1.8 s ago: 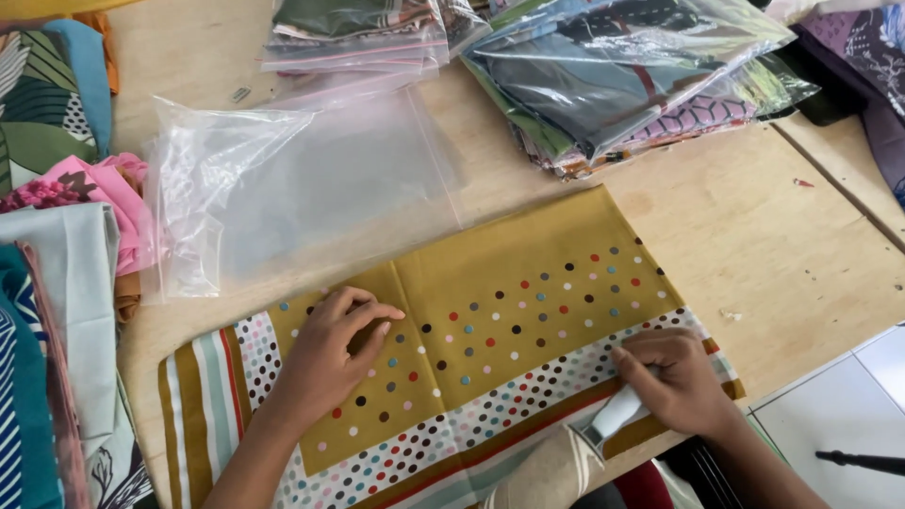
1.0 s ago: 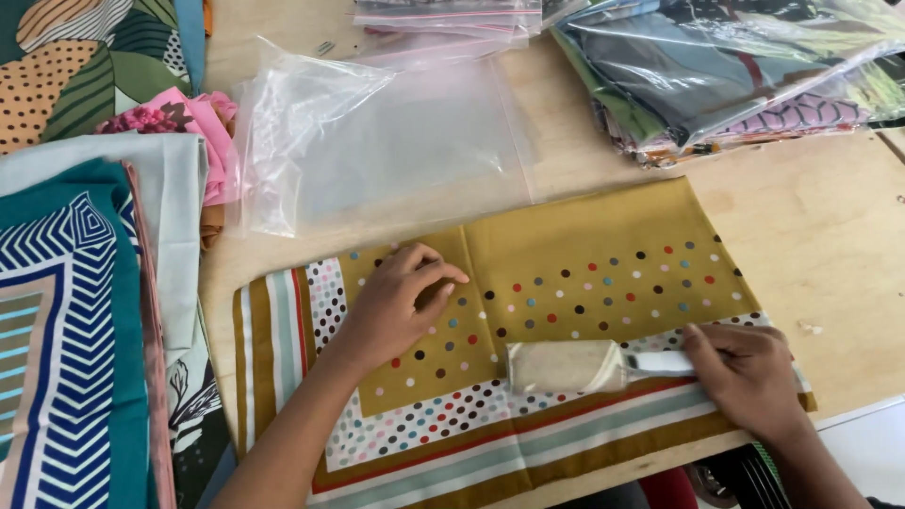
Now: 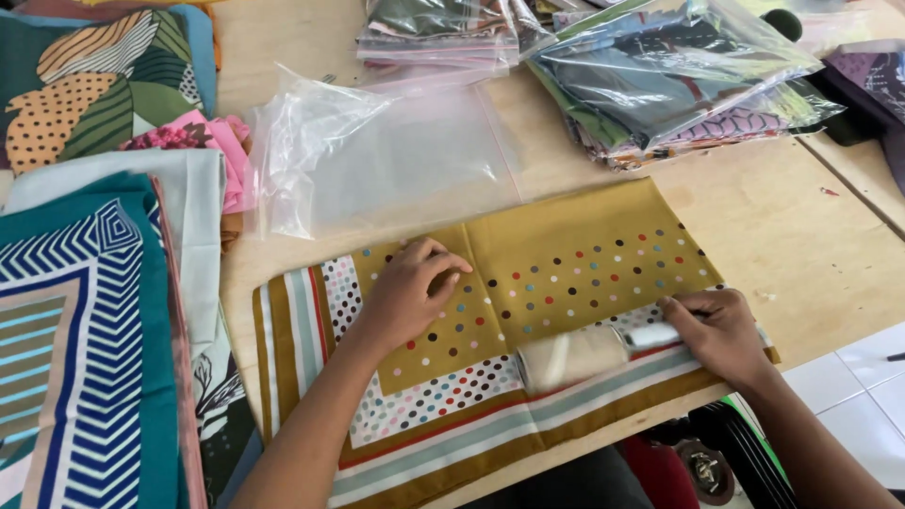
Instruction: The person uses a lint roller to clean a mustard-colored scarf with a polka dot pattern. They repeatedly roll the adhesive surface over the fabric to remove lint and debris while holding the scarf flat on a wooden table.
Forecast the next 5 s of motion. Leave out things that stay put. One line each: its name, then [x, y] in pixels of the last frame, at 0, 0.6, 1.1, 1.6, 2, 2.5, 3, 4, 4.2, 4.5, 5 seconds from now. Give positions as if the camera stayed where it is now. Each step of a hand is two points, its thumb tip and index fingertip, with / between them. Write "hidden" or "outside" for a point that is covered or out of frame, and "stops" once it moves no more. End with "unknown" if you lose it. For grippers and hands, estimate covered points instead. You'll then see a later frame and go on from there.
lint roller with pale handle: [597, 352] [622, 395] [597, 354] [618, 367] [595, 336] [593, 335] [584, 350] [862, 344] [708, 386] [853, 330] [872, 247]
right hand: [661, 302]/[665, 339] [663, 313]/[671, 345] [660, 306]/[683, 347] [674, 298]/[682, 335] [668, 294]/[688, 334] [664, 295]/[685, 331] [665, 309]/[649, 319] [897, 409]/outside [763, 458]/[782, 463] [884, 407]/outside [826, 313]/[818, 333]

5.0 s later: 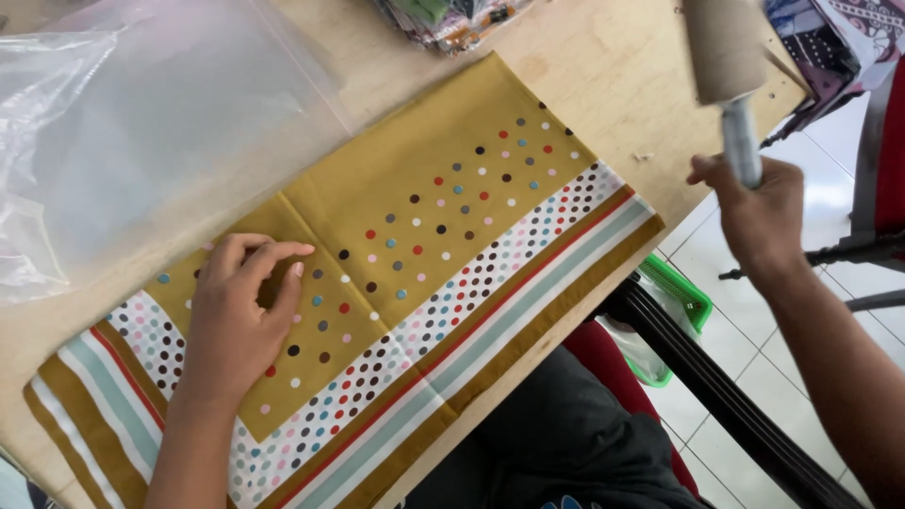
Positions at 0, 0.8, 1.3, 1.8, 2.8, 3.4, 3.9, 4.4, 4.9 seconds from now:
lint roller with pale handle: [730, 73] [589, 140] [554, 87] [420, 188] [467, 266] [527, 180] [498, 197] [481, 189] [478, 168]
left hand: [296, 269]/[309, 253] [298, 272]/[305, 251] [293, 274]/[288, 235] [292, 274]/[252, 224] [287, 276]/[252, 226] [292, 279]/[256, 227] [293, 278]/[258, 227] [294, 278]/[256, 224] [295, 278]/[263, 218]
right hand: [698, 161]/[694, 184] [625, 207]/[657, 236] [595, 151]/[636, 175] [481, 213]/[507, 207] [537, 306]/[563, 286] [577, 237]/[626, 249] [550, 250]/[556, 210] [530, 250]/[540, 212] [525, 223]/[531, 183]

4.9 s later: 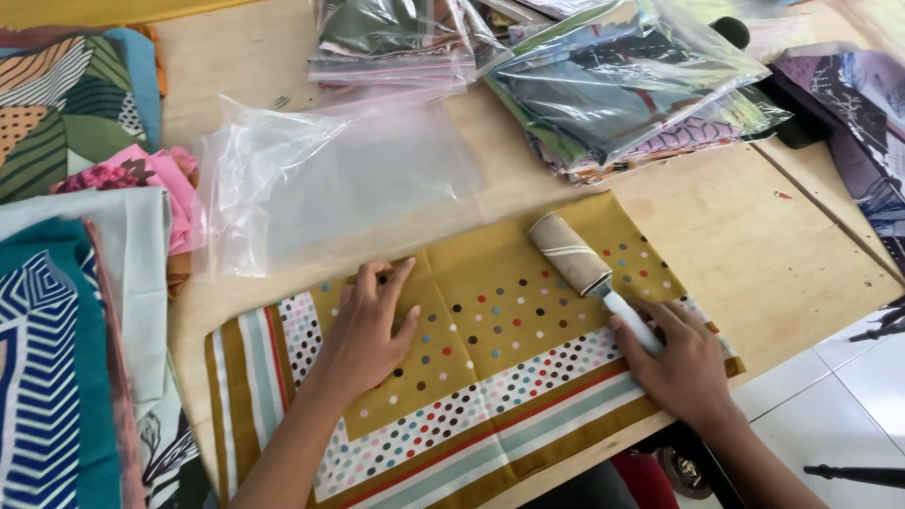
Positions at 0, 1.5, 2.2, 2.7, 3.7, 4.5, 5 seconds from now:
lint roller with pale handle: [584, 270] [573, 281] [574, 278] [587, 278] [599, 270] [637, 259] [630, 258]
left hand: [418, 313]/[411, 261] [420, 311]/[410, 264] [415, 314]/[409, 265] [421, 310]/[410, 263] [418, 308]/[407, 306] stops
right hand: [616, 325]/[626, 294] [611, 354]/[599, 309] [601, 371]/[598, 354] [622, 355]/[616, 360] [627, 365]/[628, 369] [659, 337]/[651, 336] [666, 351]/[655, 362]

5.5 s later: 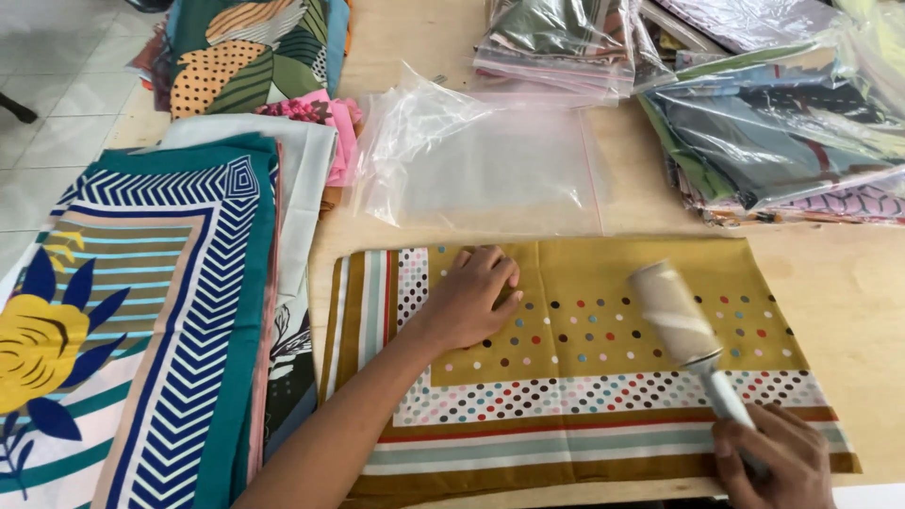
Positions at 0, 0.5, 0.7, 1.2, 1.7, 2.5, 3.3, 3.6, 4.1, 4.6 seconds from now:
lint roller with pale handle: [686, 335] [675, 340] [728, 319] [728, 321] [700, 324] [684, 332] [679, 339] [704, 327] [685, 333] [760, 314]
left hand: [520, 295]/[507, 291] [518, 299]/[508, 289] [520, 298]/[509, 289] [521, 298]/[510, 291] [521, 289]/[530, 272] [525, 296]/[525, 295] [524, 296]/[527, 295] [526, 296]/[527, 299] [520, 295]/[523, 294] [521, 294]/[524, 292]
right hand: [719, 439]/[721, 449] [720, 441]/[718, 447] [744, 415]/[736, 420] [747, 420]/[741, 424] [735, 428]/[721, 419] [725, 426]/[715, 429] [731, 437]/[721, 441] [733, 422]/[723, 415] [721, 429]/[719, 422] [764, 400]/[753, 402]

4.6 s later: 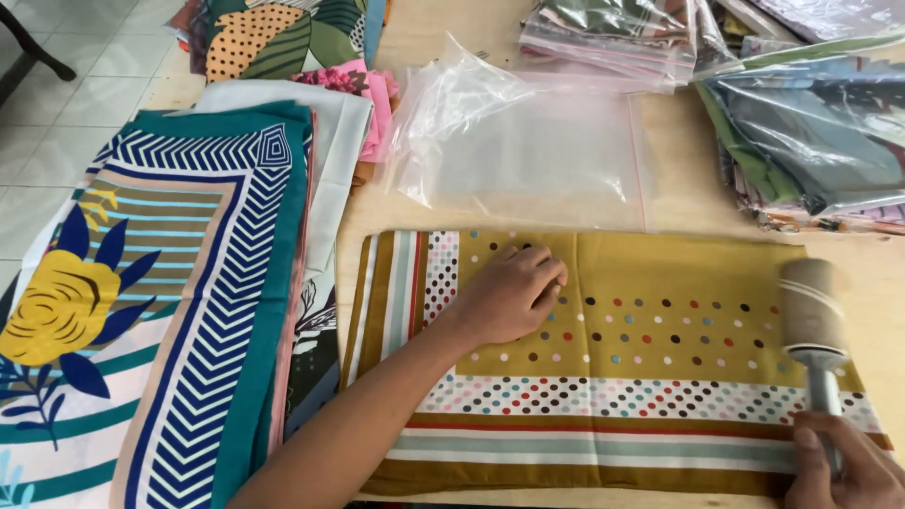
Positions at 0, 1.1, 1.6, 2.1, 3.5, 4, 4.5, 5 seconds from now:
lint roller with pale handle: [813, 332] [774, 330] [813, 325] [738, 327] [756, 319] [770, 311] [829, 304] [734, 324]
left hand: [556, 288]/[559, 286] [556, 288]/[559, 290] [556, 288]/[556, 290] [556, 290]/[557, 289] [559, 290]/[558, 290] [547, 276]/[543, 269] stops
right hand: [807, 423]/[792, 424] [793, 414]/[778, 438] [806, 416]/[785, 425] [769, 423]/[752, 410] [780, 401]/[801, 384] [824, 375]/[832, 394] [853, 372]/[857, 393] [798, 391]/[811, 374]

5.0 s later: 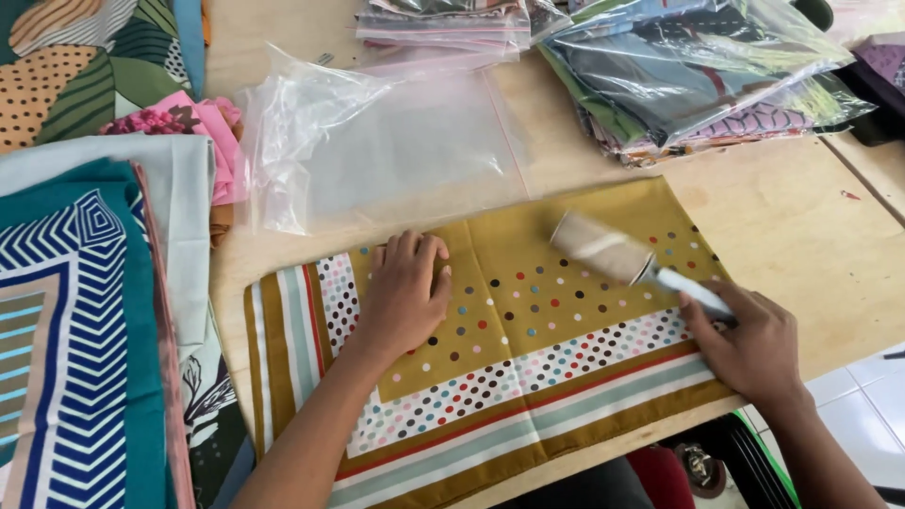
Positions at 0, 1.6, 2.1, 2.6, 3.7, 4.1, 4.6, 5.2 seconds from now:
lint roller with pale handle: [625, 260] hidden [706, 251] [711, 230] [729, 275] [713, 281] [671, 291] [676, 294]
left hand: [446, 270]/[441, 262] [442, 273]/[439, 265] [445, 273]/[441, 271] [608, 207]/[611, 210] [651, 202]/[649, 201] [649, 202]/[648, 200] [645, 202]/[644, 202] [642, 194]/[651, 166]

